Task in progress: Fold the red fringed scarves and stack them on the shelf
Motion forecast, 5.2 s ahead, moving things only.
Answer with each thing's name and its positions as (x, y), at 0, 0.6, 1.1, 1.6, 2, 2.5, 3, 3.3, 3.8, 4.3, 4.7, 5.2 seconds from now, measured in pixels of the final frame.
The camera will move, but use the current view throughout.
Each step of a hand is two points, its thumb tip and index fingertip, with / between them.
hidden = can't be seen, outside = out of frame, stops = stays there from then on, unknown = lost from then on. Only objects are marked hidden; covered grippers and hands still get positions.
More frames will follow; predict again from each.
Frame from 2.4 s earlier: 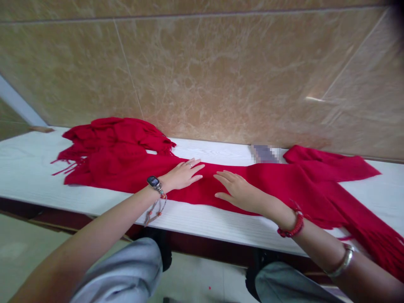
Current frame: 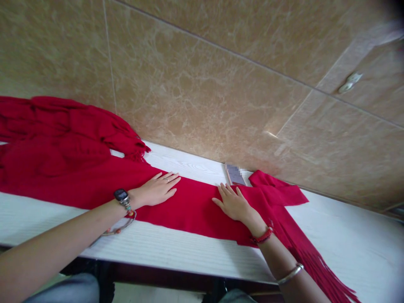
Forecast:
long red fringed scarf: (193, 205) (197, 205) (189, 203) (186, 205) (187, 204) (187, 204) (192, 205) (195, 205) (193, 206) (192, 205) (181, 204) (164, 202)
left hand: (176, 190)/(181, 179) (178, 190)/(181, 178) (179, 225)/(185, 193) (178, 229)/(185, 192) (181, 212)/(182, 187) (181, 228)/(186, 196) (177, 231)/(187, 196) (173, 224)/(183, 194) (197, 199)/(193, 181) unknown
right hand: (212, 199)/(217, 187) (246, 195)/(246, 185) (185, 228)/(191, 201) (181, 228)/(186, 202) (189, 218)/(192, 196) (185, 225)/(187, 200) (224, 221)/(219, 203) (258, 211)/(247, 207) (207, 194)/(212, 180) (246, 202)/(239, 197) (217, 188)/(217, 174) (171, 190)/(175, 177)

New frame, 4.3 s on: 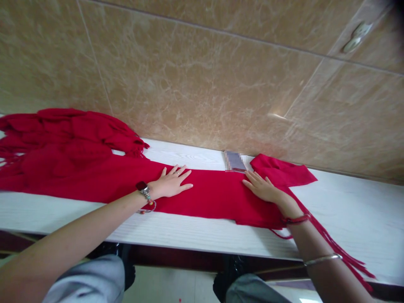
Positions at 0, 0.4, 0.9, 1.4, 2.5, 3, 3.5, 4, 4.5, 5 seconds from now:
long red fringed scarf: (194, 194) (183, 193) (165, 193) (159, 191) (154, 187) (149, 189) (151, 189) (162, 187) (173, 187) (175, 185)
right hand: (247, 186)/(241, 182) (213, 174)/(214, 161) (170, 180)/(174, 169) (171, 182)/(174, 170) (167, 183)/(171, 168) (155, 198)/(162, 178) (151, 212)/(158, 186) (169, 212)/(164, 216) (166, 216)/(154, 215) (168, 211)/(166, 215)

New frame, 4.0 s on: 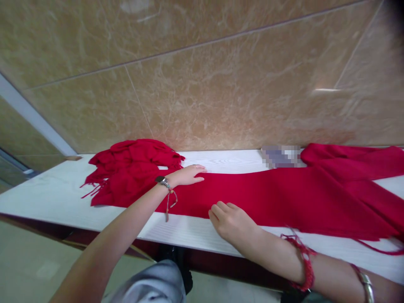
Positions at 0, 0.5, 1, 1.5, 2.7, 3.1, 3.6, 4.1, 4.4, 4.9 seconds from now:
long red fringed scarf: (205, 194) (215, 193) (216, 190) (225, 179) (296, 198) (296, 197) (302, 206) (303, 208) (300, 196) (297, 190)
left hand: (203, 179)/(207, 173) (215, 175)/(214, 175) (213, 174)/(215, 174) (221, 158)/(220, 157) (318, 164)/(320, 165) (321, 161)/(322, 160) (330, 188)/(330, 174) (316, 194)/(311, 175) (283, 219)/(294, 191) (274, 207)/(289, 191)
right hand: (219, 217)/(215, 222) (217, 221)/(205, 220) (218, 216)/(216, 220) (233, 201)/(232, 210) (394, 228)/(372, 223) (393, 224)/(371, 219) (389, 225)/(347, 200) (366, 230)/(341, 204) (353, 221)/(328, 207) (350, 211)/(329, 201)

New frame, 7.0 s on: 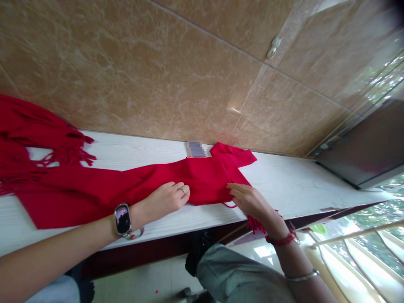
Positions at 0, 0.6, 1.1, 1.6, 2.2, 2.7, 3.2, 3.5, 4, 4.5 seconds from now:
long red fringed scarf: (197, 181) (195, 187) (188, 190) (179, 184) (185, 187) (173, 187) (168, 200) (172, 182) (174, 183) (168, 183)
left hand: (179, 196)/(188, 194) (193, 178)/(195, 165) (189, 183)/(180, 166) (175, 155)/(175, 160) (175, 184)/(177, 164) (145, 215)/(157, 190) (71, 181)/(79, 173) (54, 178)/(58, 178) (60, 160)/(59, 159) (67, 156)/(76, 157)
right hand: (234, 195)/(226, 197) (207, 166)/(202, 158) (198, 175)/(199, 164) (194, 174)/(197, 162) (194, 176)/(193, 160) (193, 185)/(191, 169) (142, 188)/(142, 175) (100, 211)/(109, 198) (113, 205)/(103, 204) (111, 199)/(96, 201)

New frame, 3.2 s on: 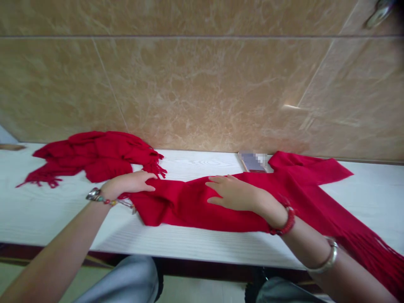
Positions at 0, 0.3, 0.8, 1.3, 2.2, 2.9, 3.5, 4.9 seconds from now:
long red fringed scarf: (230, 215) (233, 196) (234, 197) (230, 197) (231, 197) (225, 216) (240, 196) (242, 195)
left hand: (156, 188)/(158, 181) (147, 185)/(148, 184) (150, 171)/(148, 170) (154, 169)/(158, 169) (148, 189)/(154, 191) (147, 177)/(142, 183) (140, 185)/(129, 191) (142, 182)/(140, 184)
right hand: (208, 200)/(204, 186) (177, 217)/(181, 205) (185, 213)/(176, 209) (184, 207)/(173, 207) (184, 200)/(175, 202) (189, 198)/(191, 204) (186, 186)/(185, 185) (188, 184)/(182, 185)

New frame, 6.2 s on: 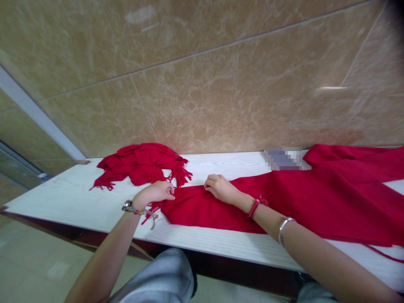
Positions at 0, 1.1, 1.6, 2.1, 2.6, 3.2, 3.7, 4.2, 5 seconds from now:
long red fringed scarf: (273, 195) (274, 195) (274, 193) (277, 195) (271, 201) (262, 205) (258, 204) (256, 205) (252, 204)
left hand: (173, 198)/(172, 196) (172, 187)/(172, 190) (168, 182)/(170, 186) (176, 190)/(176, 186) (175, 179)/(175, 181) (174, 183)/(178, 178) (177, 182)/(178, 180) (176, 181)/(177, 180) (165, 178)/(165, 180)
right hand: (206, 189)/(205, 190) (209, 187)/(210, 188) (210, 179)/(210, 179) (207, 181)/(204, 180) (194, 212)/(192, 211) (180, 224)/(177, 216) (183, 207)/(171, 198) (170, 203)/(170, 202) (176, 193)/(169, 193)

